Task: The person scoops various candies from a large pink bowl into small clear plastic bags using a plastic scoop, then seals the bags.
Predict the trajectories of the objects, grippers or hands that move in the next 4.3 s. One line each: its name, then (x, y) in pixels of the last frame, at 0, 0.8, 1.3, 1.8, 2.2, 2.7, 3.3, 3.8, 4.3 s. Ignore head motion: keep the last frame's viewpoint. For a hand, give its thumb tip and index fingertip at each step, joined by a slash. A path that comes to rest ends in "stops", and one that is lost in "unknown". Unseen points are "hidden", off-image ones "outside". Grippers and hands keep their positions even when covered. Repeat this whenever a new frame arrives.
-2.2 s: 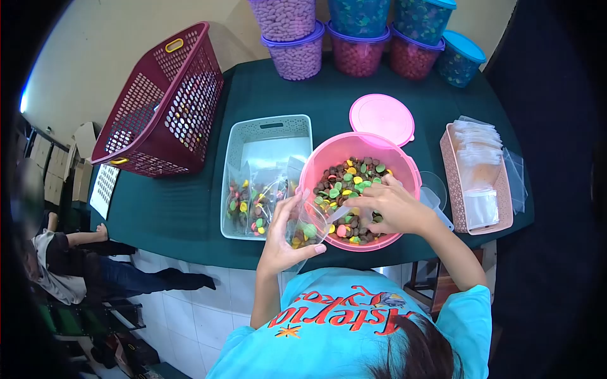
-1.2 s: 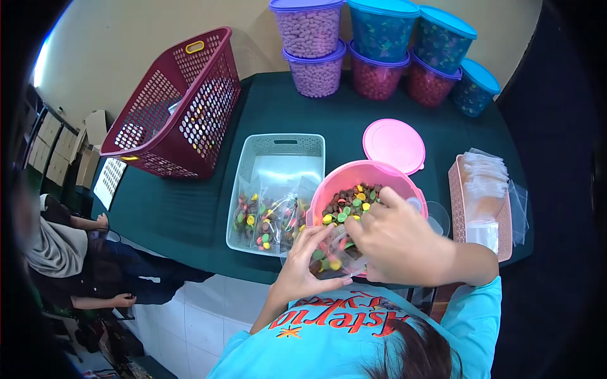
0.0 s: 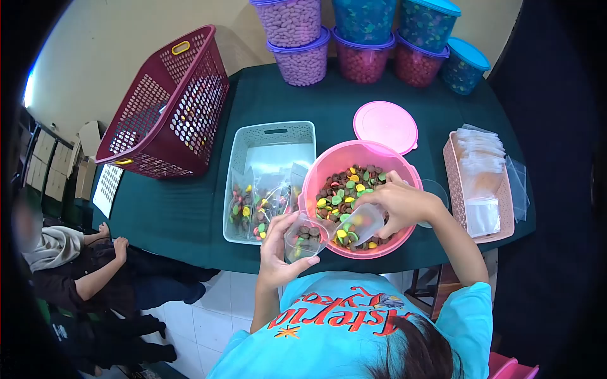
small clear zip bag of candies: (303, 241) (321, 244) (330, 245) (356, 220) (360, 221) (365, 233) (353, 229) (354, 238) (352, 242)
translucent plastic scoop: (363, 224) (361, 219) (365, 209) (364, 203) stops
left hand: (318, 264)/(295, 213) (340, 266)/(314, 211) (344, 278)/(316, 209) (340, 220)/(319, 178) (364, 237)/(350, 194) (366, 243)/(354, 205) (358, 235)/(354, 203) (357, 245)/(354, 217) (354, 245)/(340, 205)
right hand: (384, 238)/(361, 210) (383, 232)/(368, 199) (375, 235)/(382, 198) (381, 226)/(380, 218) (375, 236)/(381, 206) (393, 236)/(380, 215) (392, 219)/(376, 206) (395, 224)/(375, 211) (376, 230)/(377, 221)

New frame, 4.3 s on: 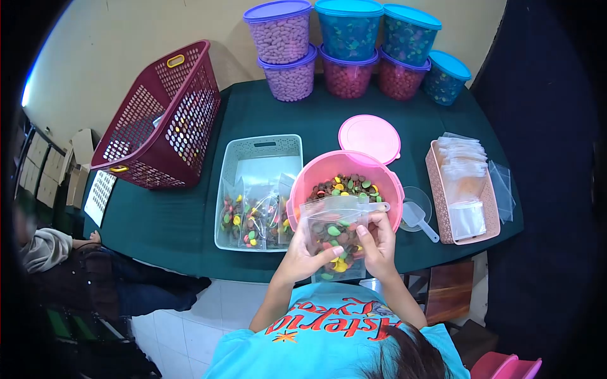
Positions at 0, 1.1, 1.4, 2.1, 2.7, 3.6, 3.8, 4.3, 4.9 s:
small clear zip bag of candies: (337, 241) (343, 244) (346, 235) (339, 239) (385, 246) (367, 213) (361, 216) (347, 205) (343, 203)
left hand: (339, 243)/(325, 207) (352, 257)/(344, 231) (351, 247)/(348, 223) (345, 236)/(340, 213) (315, 221)/(307, 199) (345, 251)/(336, 209) (356, 255)/(348, 215) (350, 243)/(349, 218) (352, 237)/(348, 218)
right hand: (359, 229)/(359, 221) (370, 227)/(369, 225) (375, 223)/(374, 220) (356, 232)/(356, 215) (398, 245)/(392, 209) (376, 232)/(391, 202) (373, 234)/(375, 212) (370, 226)/(364, 204) (368, 224)/(364, 203)

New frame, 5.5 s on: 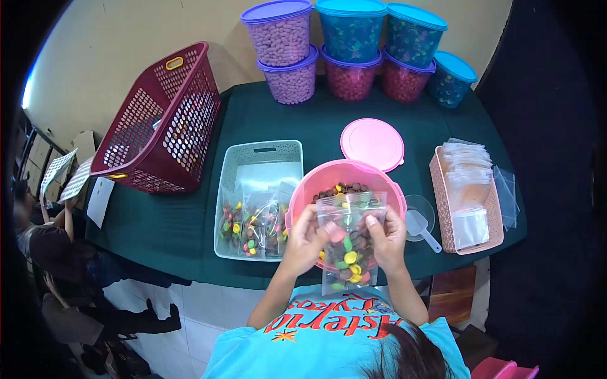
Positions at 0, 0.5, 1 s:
small clear zip bag of candies: (349, 243) (345, 249) (346, 255)
left hand: (335, 223)/(333, 210) (322, 218)/(325, 221) (324, 222)/(324, 229)
right hand: (370, 217)/(366, 213) (372, 215)/(359, 218) (367, 219)/(361, 227)

